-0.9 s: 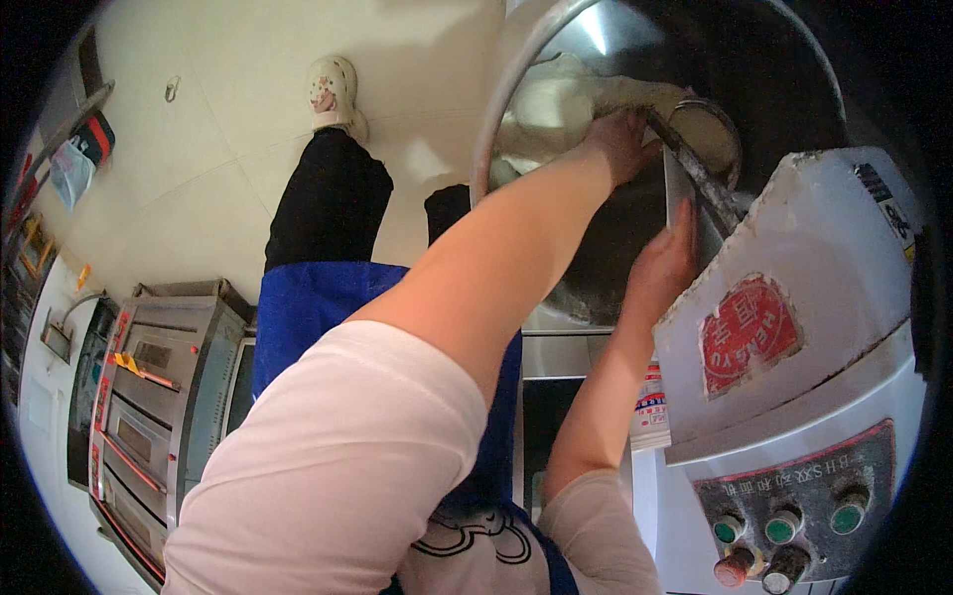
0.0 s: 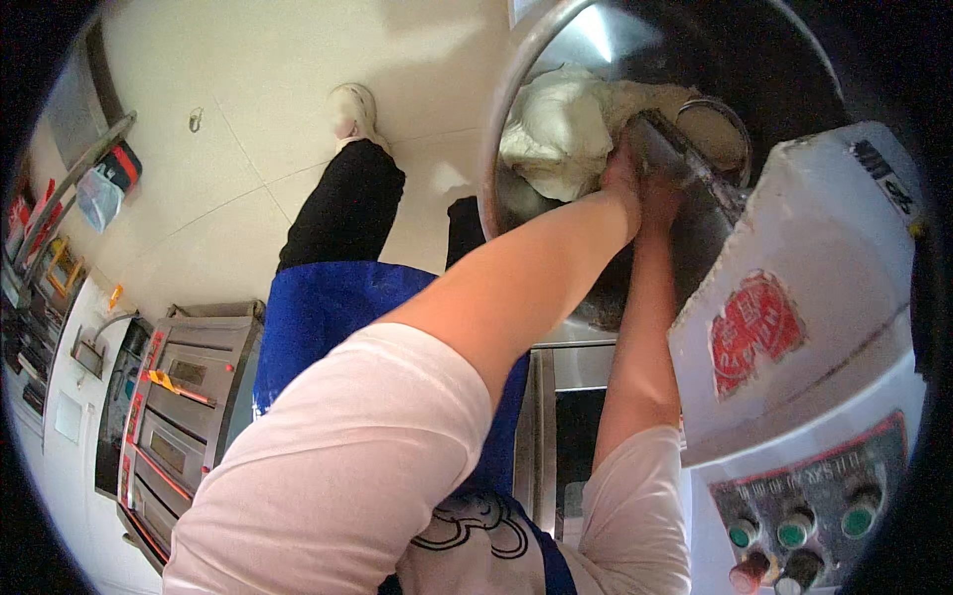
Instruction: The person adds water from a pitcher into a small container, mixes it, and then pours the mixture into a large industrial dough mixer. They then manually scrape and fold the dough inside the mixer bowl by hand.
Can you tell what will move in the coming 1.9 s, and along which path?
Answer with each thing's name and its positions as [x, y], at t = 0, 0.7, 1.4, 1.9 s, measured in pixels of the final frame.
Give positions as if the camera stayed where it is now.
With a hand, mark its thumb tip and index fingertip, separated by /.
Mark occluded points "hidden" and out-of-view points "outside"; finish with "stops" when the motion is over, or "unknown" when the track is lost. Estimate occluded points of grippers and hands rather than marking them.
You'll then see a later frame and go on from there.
large lump of white dough: [566, 131] [573, 95] [558, 120] [557, 112]
flat dough scraper: [654, 149] [683, 83] [651, 170] [638, 151]
left hand: [620, 149]/[633, 140] [615, 77]/[626, 69] [594, 199]/[622, 176] [592, 190]/[600, 179]
right hand: [639, 170]/[647, 176] [667, 87]/[679, 93] [654, 190]/[665, 179] [601, 173]/[608, 176]

